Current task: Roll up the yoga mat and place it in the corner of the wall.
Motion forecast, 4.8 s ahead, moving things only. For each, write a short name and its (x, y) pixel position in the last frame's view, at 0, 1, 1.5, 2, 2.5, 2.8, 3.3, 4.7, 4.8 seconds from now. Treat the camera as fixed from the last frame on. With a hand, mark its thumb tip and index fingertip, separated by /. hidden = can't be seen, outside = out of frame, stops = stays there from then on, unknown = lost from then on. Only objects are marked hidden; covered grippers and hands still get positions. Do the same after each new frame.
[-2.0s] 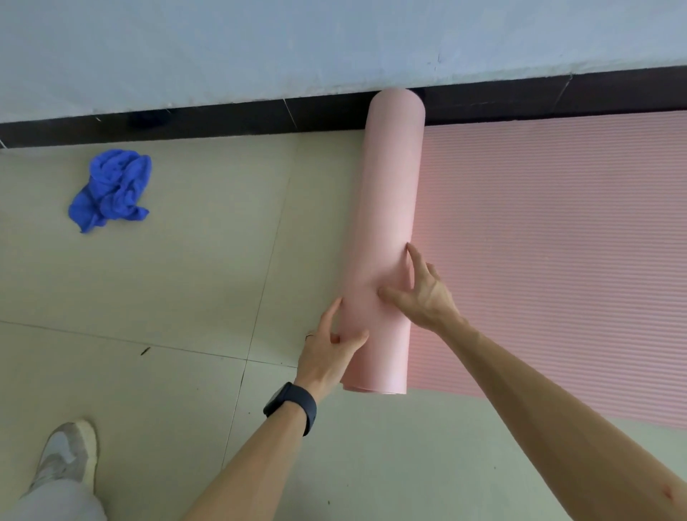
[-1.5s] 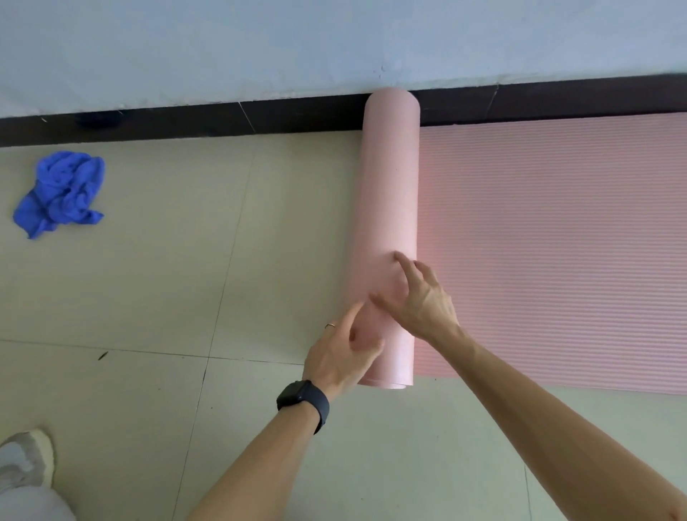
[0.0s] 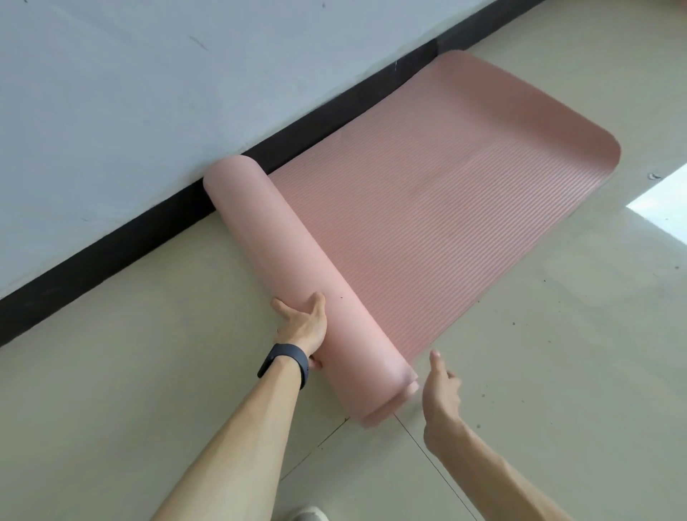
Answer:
pink yoga mat: (308, 281) (294, 286) (304, 283) (335, 254) (374, 225) (409, 207) (406, 185) (482, 122) (492, 116)
left hand: (318, 294)/(276, 298) (330, 307)/(270, 319) (357, 315)/(280, 309) (365, 278)/(355, 253) (365, 286)/(372, 253) (421, 264)/(429, 218) (449, 229)/(449, 194) (512, 178)/(518, 134) (523, 167)/(524, 127)
right hand: (430, 350)/(437, 369) (362, 323)/(359, 325) (382, 326)/(381, 334) (388, 356)/(427, 299) (449, 317)/(449, 283) (467, 318)/(480, 294) (487, 281)/(526, 273) (534, 203)/(547, 162) (520, 226)/(551, 170)

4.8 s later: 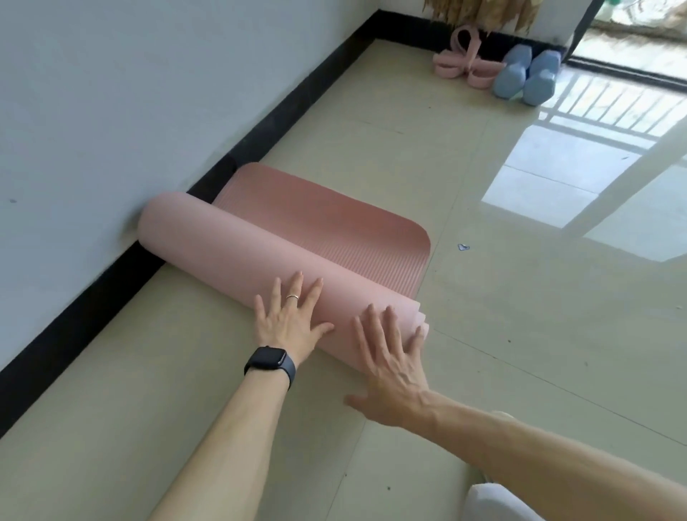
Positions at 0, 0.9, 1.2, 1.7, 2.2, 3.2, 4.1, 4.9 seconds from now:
pink yoga mat: (279, 275) (322, 231) (327, 233) (316, 262) (220, 335) hidden outside outside
left hand: (332, 317)/(319, 273) (361, 222)/(321, 227) (368, 221)/(320, 232) (331, 263)/(323, 272) outside unknown
right hand: (349, 390)/(358, 316) (386, 196)/(401, 205) (387, 194)/(384, 208) (368, 249)/(363, 260) (225, 484)/(213, 457) unknown

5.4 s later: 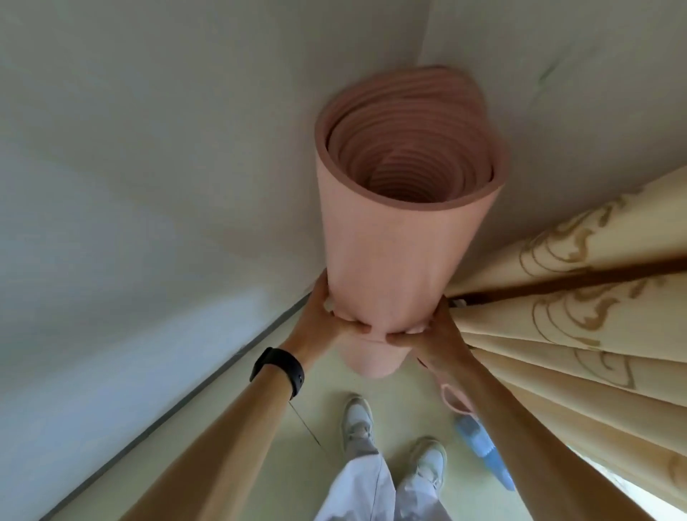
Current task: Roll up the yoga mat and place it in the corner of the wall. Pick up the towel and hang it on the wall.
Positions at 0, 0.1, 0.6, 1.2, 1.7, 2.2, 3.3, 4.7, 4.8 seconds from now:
pink yoga mat: (394, 242) (392, 231) (386, 241) (392, 235) (384, 238) (391, 256) (391, 256) hidden hidden
left hand: (370, 330)/(347, 266) (371, 318)/(344, 258) (337, 169)/(332, 179) (376, 187)/(356, 182) (357, 177)/(348, 201) (330, 285)/(338, 253) unknown
right hand: (381, 344)/(416, 284) (380, 326)/(414, 274) (449, 173)/(444, 189) (418, 210)/(459, 184) (423, 214)/(447, 199) (477, 308)/(457, 280) unknown

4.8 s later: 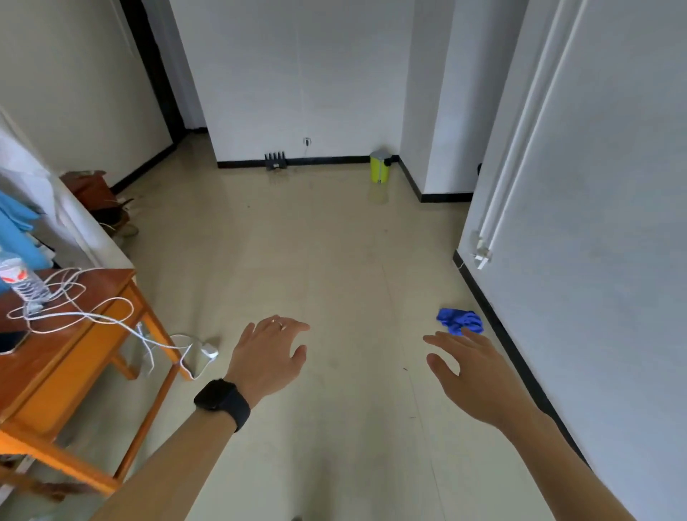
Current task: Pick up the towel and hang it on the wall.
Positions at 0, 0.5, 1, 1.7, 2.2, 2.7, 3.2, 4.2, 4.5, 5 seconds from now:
blue towel: (460, 320) (460, 320) (460, 320) (460, 320) (460, 320) (460, 320) (451, 300) (420, 206) (376, 225) (325, 347)
left hand: (302, 341)/(308, 319) (321, 235)/(328, 226) (366, 206)/(371, 204) (421, 209)/(428, 212) (435, 251)/(438, 256) (440, 296)/(449, 298) (437, 287)/(442, 292) (456, 210)/(459, 220) (435, 229)/(439, 241) (466, 369)/(473, 394)
right hand: (430, 356)/(424, 334) (397, 254)/(398, 247) (407, 230)/(410, 229) (427, 226)/(434, 229) (445, 263)/(446, 268) (456, 309)/(470, 316) (438, 292)/(436, 293) (421, 200)/(421, 195) (384, 214)/(389, 218) (327, 357)/(333, 364)

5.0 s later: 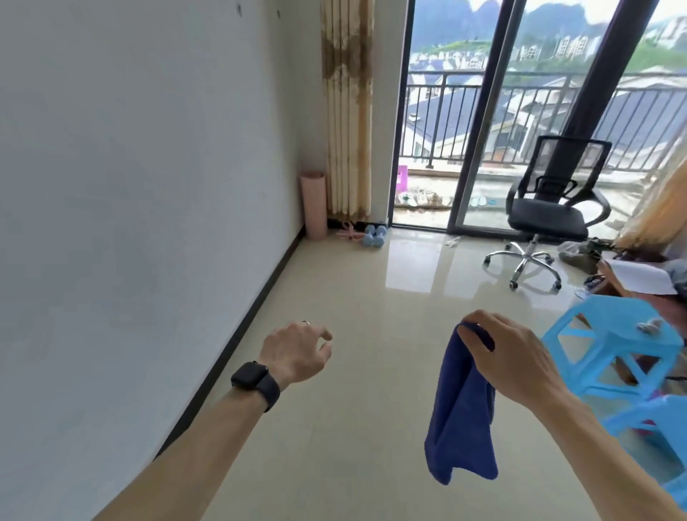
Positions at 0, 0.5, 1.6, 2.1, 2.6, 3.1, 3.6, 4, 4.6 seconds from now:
blue towel: (463, 408) (440, 234) (363, 146) (325, 128) (292, 106) (285, 99) (275, 103) (272, 107) (270, 80)
left hand: (330, 341)/(332, 335) (362, 212)/(360, 214) (328, 141)/(328, 144) (302, 117)/(302, 118) (285, 87)/(285, 87) (278, 81)/(279, 84) (271, 86)/(271, 88) (263, 86)/(260, 85) (257, 40)/(256, 43)
right hand: (467, 327)/(460, 327) (448, 183)/(444, 185) (360, 125)/(359, 127) (318, 108)/(316, 110) (289, 79)/(289, 80) (274, 71)/(275, 72) (270, 76)/(269, 77) (269, 83)/(268, 83) (264, 48)/(265, 49)

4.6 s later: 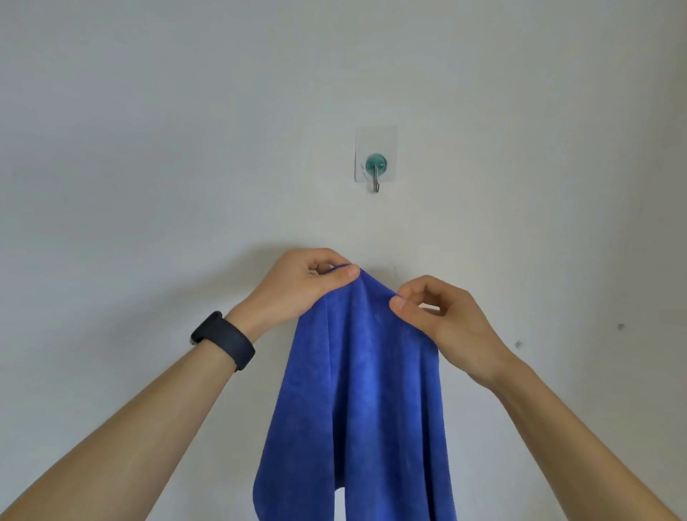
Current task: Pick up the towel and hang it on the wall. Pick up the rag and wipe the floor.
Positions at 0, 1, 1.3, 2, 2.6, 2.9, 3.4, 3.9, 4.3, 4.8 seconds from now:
blue towel: (360, 408) (372, 333) (368, 339) (373, 333) hidden hidden hidden hidden hidden hidden
left hand: (357, 269)/(358, 277) (355, 233)/(368, 220) (352, 279)/(359, 261) outside unknown
right hand: (392, 301)/(397, 306) (392, 235)/(378, 212) (397, 294)/(389, 265) outside unknown

